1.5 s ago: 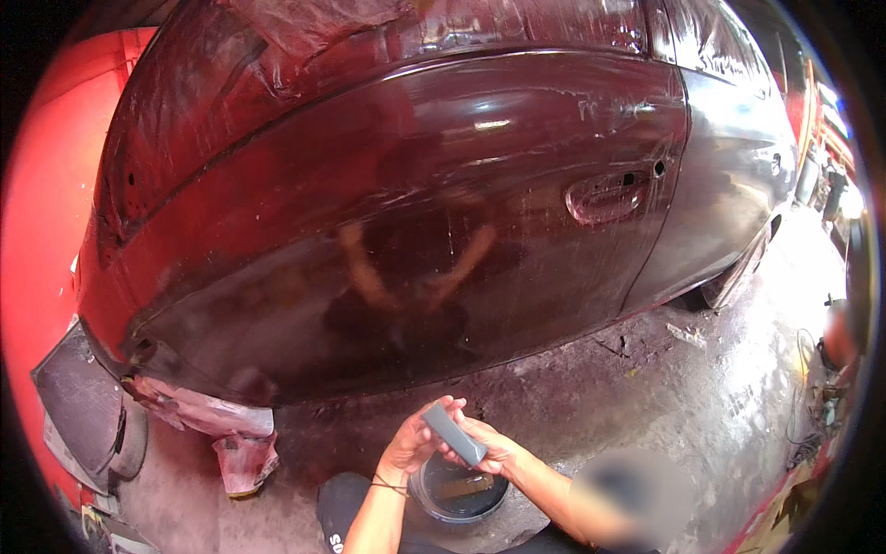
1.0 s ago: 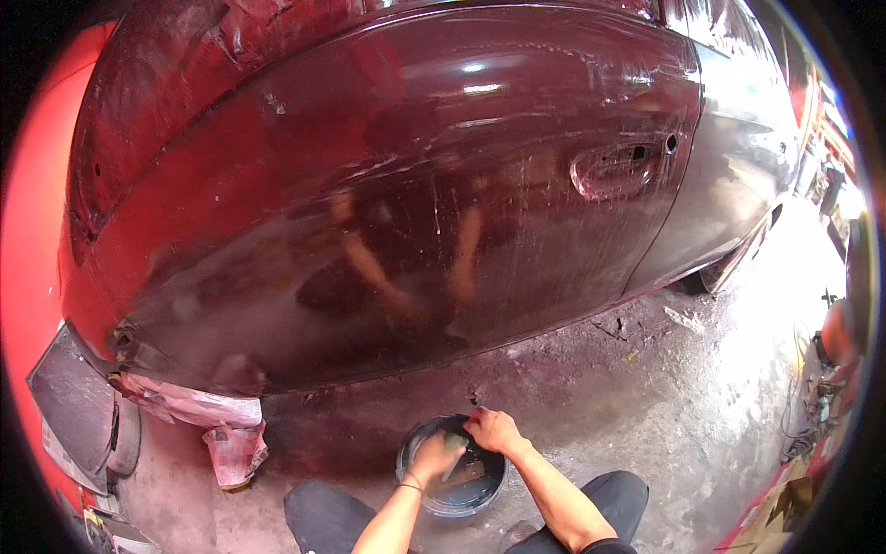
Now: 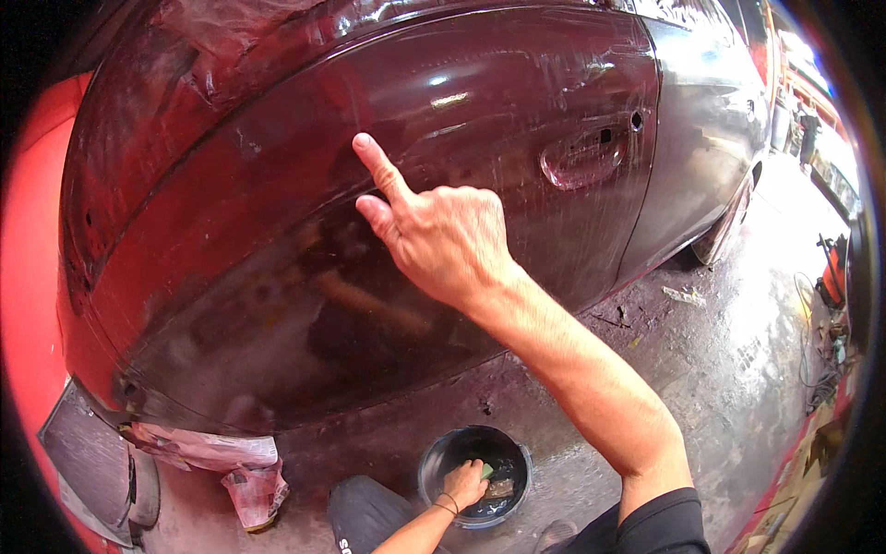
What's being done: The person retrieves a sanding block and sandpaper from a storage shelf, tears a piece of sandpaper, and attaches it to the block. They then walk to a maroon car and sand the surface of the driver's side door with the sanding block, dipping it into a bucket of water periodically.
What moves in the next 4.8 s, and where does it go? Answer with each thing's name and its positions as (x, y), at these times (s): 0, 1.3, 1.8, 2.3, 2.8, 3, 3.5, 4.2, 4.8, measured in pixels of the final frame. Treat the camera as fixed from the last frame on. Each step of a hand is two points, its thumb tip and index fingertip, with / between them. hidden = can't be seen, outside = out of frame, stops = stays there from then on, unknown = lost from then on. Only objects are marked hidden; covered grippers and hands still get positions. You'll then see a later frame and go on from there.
green sanding block with sandpaper: (483, 472) (398, 134) (367, 145) (440, 107) (600, 71) (516, 86) (526, 83) (486, 90) (542, 86)
left hand: (486, 483)/(478, 470) (399, 148)/(408, 110) (380, 156)/(398, 116) (451, 122)/(475, 87) (585, 77)/(603, 57) (514, 97)/(547, 70) (517, 93)/(551, 68) (483, 106)/(515, 73) (537, 100)/(565, 76)
right hand: (376, 207)/(378, 133) (498, 420)/(492, 403) (502, 426)/(496, 414) (501, 410)/(499, 407) (495, 392)/(501, 399) (513, 386)/(519, 395) (499, 392)/(498, 387) (463, 396)/(462, 390) (476, 388)/(479, 396)

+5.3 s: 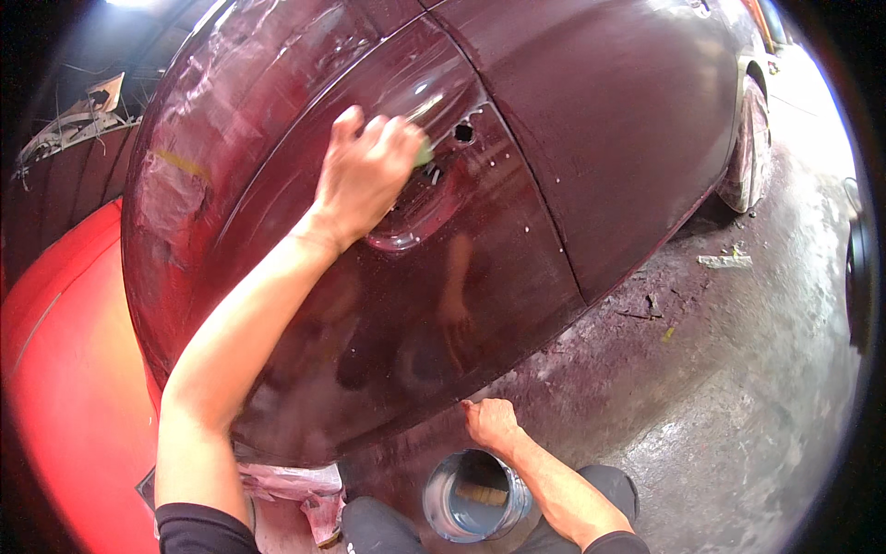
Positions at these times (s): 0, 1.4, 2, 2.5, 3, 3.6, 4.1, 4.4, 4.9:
green sanding block with sandpaper: (414, 151) (389, 80) (331, 105) (217, 248) (230, 233) (249, 211) (322, 180) (276, 274) (310, 267)
left hand: (399, 153)/(412, 133) (385, 106)/(368, 82) (321, 127)/(307, 107) (227, 261)/(211, 246) unknown
right hand: (463, 412)/(473, 417) (496, 425)/(495, 414) (481, 434)/(479, 424) outside (172, 512)/(193, 532) (288, 532)/(298, 523) (429, 484)/(439, 475) (454, 468)/(461, 464) (449, 469)/(453, 463)

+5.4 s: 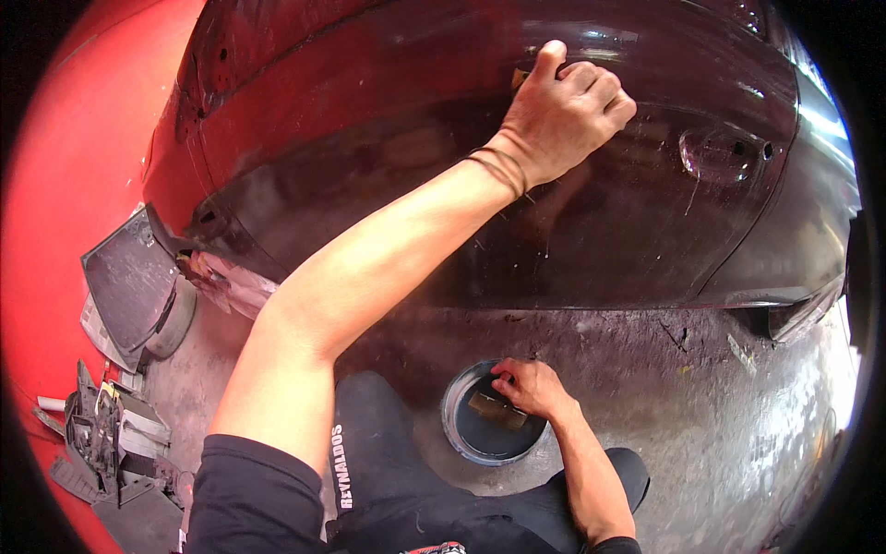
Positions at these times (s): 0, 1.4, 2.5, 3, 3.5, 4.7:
green sanding block with sandpaper: (565, 94) (621, 115) (748, 110) (708, 120) (494, 44) (311, 33)
left hand: (594, 106)/(599, 104) (605, 103)/(622, 96) (759, 128)/(766, 127) (698, 113)/(714, 107) (493, 62)/(505, 31) (327, 42)/(316, 17)
right hand: (498, 384)/(500, 372) (511, 378)/(509, 363) (524, 367)/(519, 354) (532, 365)/(528, 351) (533, 371)/(530, 355) (528, 376)/(527, 363)

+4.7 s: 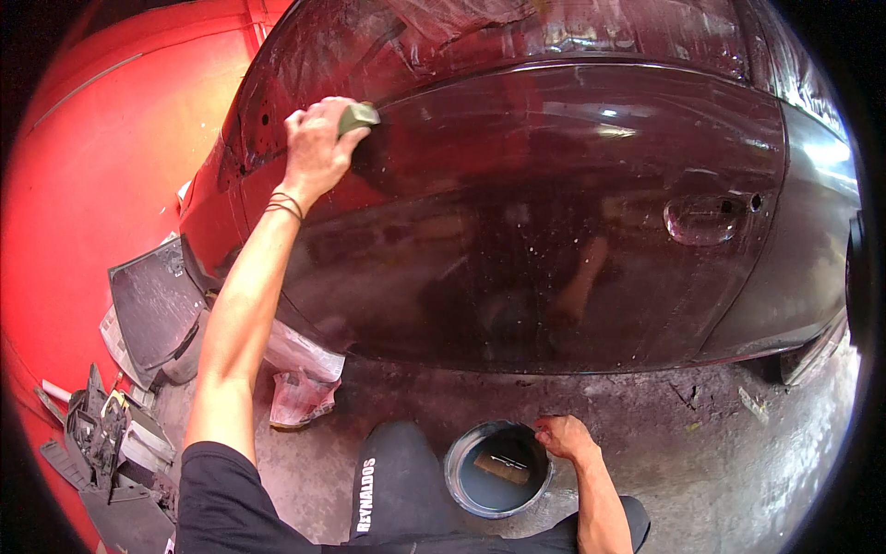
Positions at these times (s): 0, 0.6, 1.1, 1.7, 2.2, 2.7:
green sanding block with sandpaper: (350, 119) (417, 157) (446, 167) (488, 168) (644, 163) (715, 157)
left hand: (364, 129)/(354, 105) (420, 170)/(420, 145) (448, 175)/(454, 152) (498, 172)/(512, 154) (630, 157)/(646, 151) (702, 145)/(707, 142)

